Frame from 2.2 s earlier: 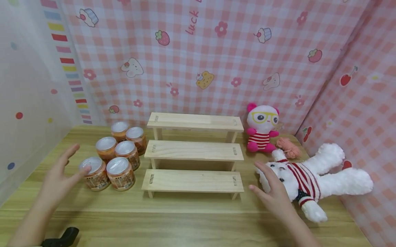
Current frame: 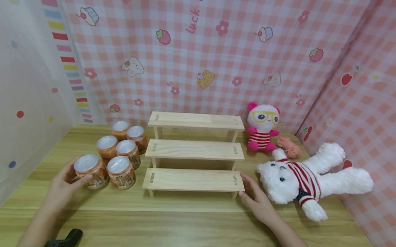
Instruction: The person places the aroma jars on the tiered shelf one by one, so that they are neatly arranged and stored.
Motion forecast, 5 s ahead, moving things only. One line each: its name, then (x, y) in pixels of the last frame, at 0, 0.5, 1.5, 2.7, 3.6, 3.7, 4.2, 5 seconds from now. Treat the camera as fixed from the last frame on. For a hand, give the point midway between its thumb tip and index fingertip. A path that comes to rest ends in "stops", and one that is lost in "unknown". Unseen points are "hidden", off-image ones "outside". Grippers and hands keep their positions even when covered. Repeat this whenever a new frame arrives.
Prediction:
orange aroma jar with clear lid: (92, 172) (83, 167) (95, 148) (166, 124) (206, 103) (208, 102) (214, 105) (214, 109)
left hand: (93, 163) (83, 158) (95, 139) (167, 115) (205, 94) (208, 93) (214, 96) (214, 99)

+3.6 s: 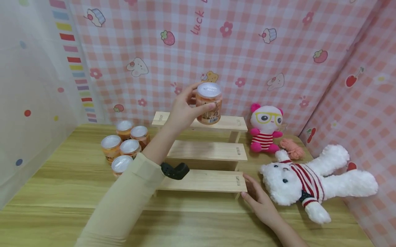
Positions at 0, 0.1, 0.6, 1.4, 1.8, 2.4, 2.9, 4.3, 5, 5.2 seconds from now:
orange aroma jar with clear lid: (209, 104) (212, 103) (218, 106) (217, 110) stops
left hand: (209, 94) (211, 94) (218, 96) (217, 99) (217, 98) (207, 101) (196, 116) (130, 151) (124, 158) (126, 159)

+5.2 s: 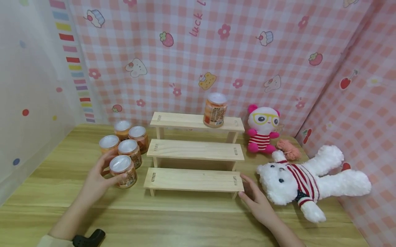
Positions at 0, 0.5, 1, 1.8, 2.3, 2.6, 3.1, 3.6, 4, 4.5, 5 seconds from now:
orange aroma jar with clear lid: (123, 172) (123, 172) (123, 172) (122, 171) (119, 166) (121, 163) (137, 150) (161, 134) (172, 119) (182, 109) (181, 107)
left hand: (125, 159) (126, 162) (127, 163) (126, 161) (123, 156) (124, 152) (142, 140) (164, 124) (175, 111) (185, 101) (184, 97)

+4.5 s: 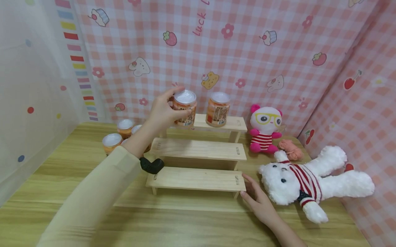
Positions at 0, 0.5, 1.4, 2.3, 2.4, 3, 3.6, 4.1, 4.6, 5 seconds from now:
left hand: (188, 100) (187, 96) (186, 96) (156, 114) (150, 116) (117, 125) (106, 134) (109, 141) (114, 143) (115, 143)

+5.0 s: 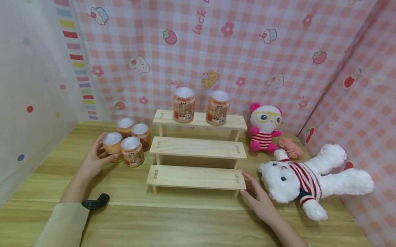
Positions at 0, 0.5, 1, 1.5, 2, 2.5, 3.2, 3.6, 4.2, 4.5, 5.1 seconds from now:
orange aroma jar with clear lid: (114, 148) (113, 148) (109, 148) (98, 140) (100, 135) (115, 132) (149, 134) (172, 135) (199, 136) (209, 136) (217, 137)
left hand: (114, 142) (114, 144) (109, 143) (99, 136) (101, 131) (115, 127) (149, 130) (171, 131) (198, 132) (207, 133) (216, 133)

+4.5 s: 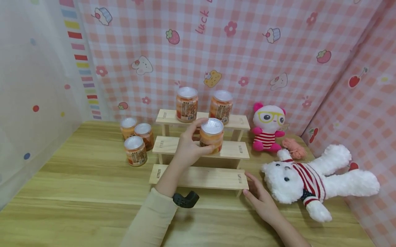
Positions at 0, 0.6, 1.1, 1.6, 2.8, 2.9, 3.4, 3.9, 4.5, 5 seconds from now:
orange aroma jar with clear lid: (212, 136) (220, 137) stops
left hand: (210, 133) (218, 133) (218, 133) (216, 130) (179, 134) (174, 134) (146, 136) (135, 139) (136, 144) (136, 145)

